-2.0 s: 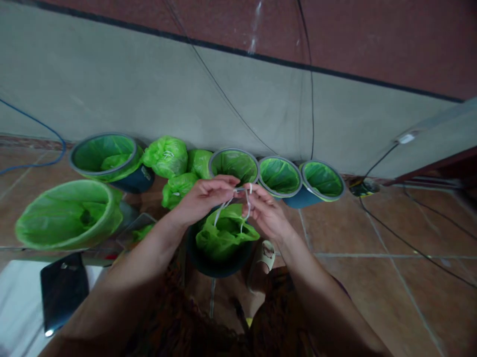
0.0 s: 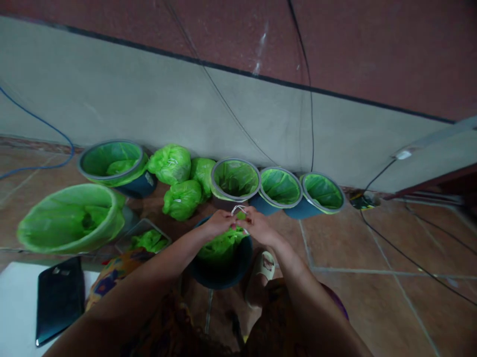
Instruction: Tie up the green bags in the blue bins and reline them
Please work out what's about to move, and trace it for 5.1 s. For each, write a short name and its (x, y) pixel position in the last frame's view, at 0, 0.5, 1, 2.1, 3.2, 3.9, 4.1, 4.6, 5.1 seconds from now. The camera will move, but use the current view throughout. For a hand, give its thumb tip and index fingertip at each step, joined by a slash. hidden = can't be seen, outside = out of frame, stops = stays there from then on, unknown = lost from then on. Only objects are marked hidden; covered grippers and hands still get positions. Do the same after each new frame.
left hand: (241, 219)/(237, 229) (232, 221)/(239, 220) (234, 216)/(243, 216) unknown
right hand: (239, 220)/(240, 214) (258, 199)/(259, 200) (236, 216)/(232, 212) (250, 219)/(248, 222) (241, 216)/(238, 222) (241, 213)/(239, 218) (244, 211)/(243, 216) (246, 220)/(240, 221) (236, 217)/(235, 217)

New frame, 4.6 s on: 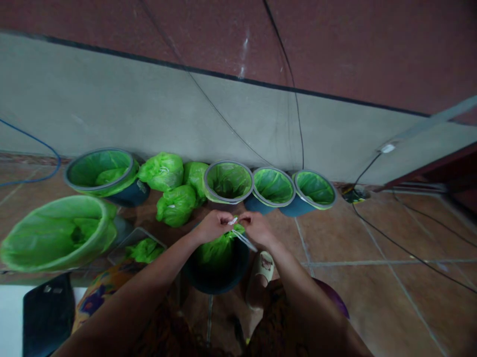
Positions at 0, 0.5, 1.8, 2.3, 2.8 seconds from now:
left hand: (237, 227)/(235, 229) (229, 217)/(235, 216) (230, 250)/(236, 221) (224, 223)/(227, 229) (232, 244)/(236, 216)
right hand: (240, 222)/(235, 224) (230, 220)/(228, 220) unknown

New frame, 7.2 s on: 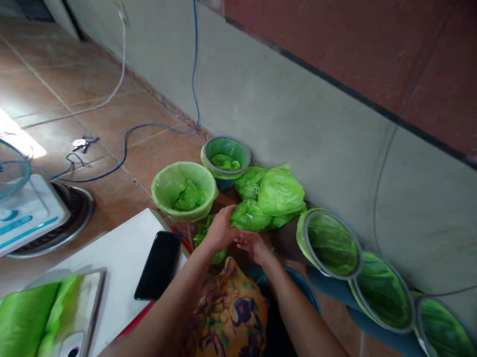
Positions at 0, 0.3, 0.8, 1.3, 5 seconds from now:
empty green bin liner: hidden (226, 235) (277, 231) (374, 317) (301, 318)
left hand: (241, 231)/(243, 211) (224, 246)/(218, 231) unknown
right hand: (239, 233)/(237, 233) (235, 233)/(234, 233) (336, 243)/(334, 237) outside outside/(284, 328)

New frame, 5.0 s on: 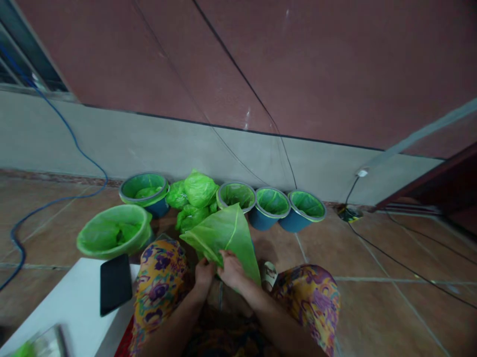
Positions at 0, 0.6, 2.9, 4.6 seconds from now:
empty green bin liner: (224, 241) (229, 217) (224, 228) (236, 225)
right hand: (220, 269)/(220, 254) (291, 195)/(287, 195) (261, 199)/(260, 194) (306, 213)/(300, 211)

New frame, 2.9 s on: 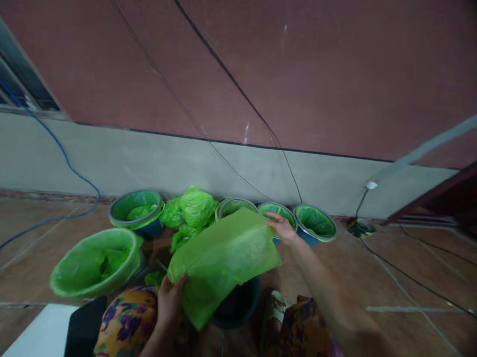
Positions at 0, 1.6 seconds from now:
empty green bin liner: (224, 260) (237, 269)
left hand: (186, 274)/(182, 268) (162, 235)/(155, 237)
right hand: (265, 222)/(264, 215) (325, 250)/(315, 245)

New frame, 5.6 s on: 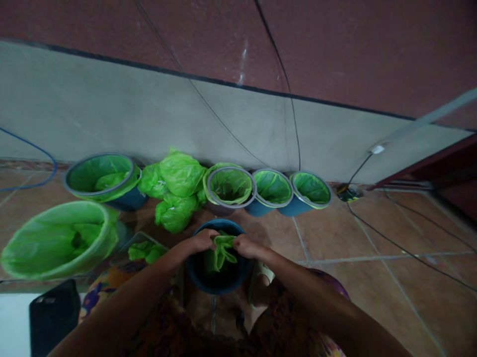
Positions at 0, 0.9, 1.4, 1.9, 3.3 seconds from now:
empty green bin liner: (222, 251) (233, 251) (231, 256) (234, 258) (225, 260)
left hand: (217, 251)/(224, 244) (200, 238)/(203, 238) (231, 242)/(229, 252) unknown
right hand: (228, 244)/(230, 249) (237, 229)/(239, 236) (230, 236)/(230, 237) (251, 239)/(253, 240) (229, 230)/(227, 230)

